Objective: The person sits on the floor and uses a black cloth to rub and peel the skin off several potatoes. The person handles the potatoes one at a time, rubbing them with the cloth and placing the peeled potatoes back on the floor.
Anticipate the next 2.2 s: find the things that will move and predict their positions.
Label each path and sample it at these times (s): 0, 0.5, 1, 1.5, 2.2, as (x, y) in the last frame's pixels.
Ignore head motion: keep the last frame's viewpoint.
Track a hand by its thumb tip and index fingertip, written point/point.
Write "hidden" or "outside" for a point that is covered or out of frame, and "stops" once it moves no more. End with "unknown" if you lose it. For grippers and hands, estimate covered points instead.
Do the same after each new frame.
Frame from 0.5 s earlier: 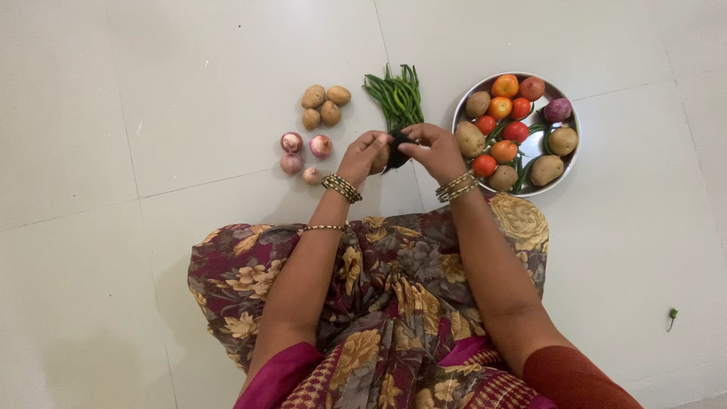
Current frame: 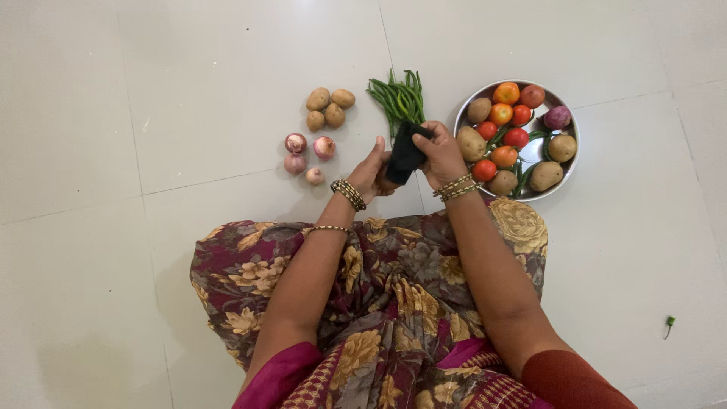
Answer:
brown potato: (389, 180) (388, 171) (381, 156) (343, 147) (364, 128)
black cloth: (407, 153) (394, 147) (401, 136) (426, 140) (428, 144)
left hand: (380, 139)/(400, 162) (384, 146)/(393, 152) (377, 147)/(383, 139) (326, 128)/(350, 120) (361, 122)/(363, 106)
right hand: (416, 137)/(419, 129) (395, 153)/(390, 140) (409, 135)/(406, 127) (436, 140)/(438, 127) (436, 147)/(436, 132)

